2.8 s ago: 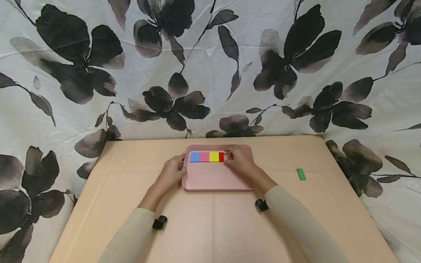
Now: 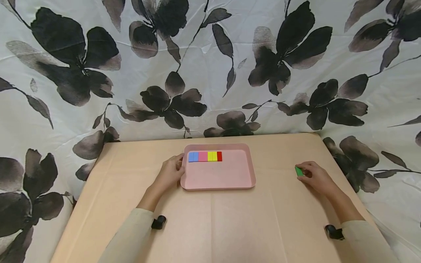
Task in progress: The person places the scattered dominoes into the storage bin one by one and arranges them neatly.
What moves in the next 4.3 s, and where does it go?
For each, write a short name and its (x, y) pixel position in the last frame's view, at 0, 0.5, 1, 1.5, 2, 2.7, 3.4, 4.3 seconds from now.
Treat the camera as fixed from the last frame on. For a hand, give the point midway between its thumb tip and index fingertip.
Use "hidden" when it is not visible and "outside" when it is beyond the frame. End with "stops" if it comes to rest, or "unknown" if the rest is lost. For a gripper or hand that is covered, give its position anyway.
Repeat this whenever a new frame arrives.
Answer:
green domino: (299, 172) (299, 171) (290, 164) (272, 155) (250, 149) (229, 153) (225, 157) (224, 158)
right hand: (298, 173) (298, 173) (289, 164) (271, 157) (247, 150) (226, 154) (222, 159) (221, 160)

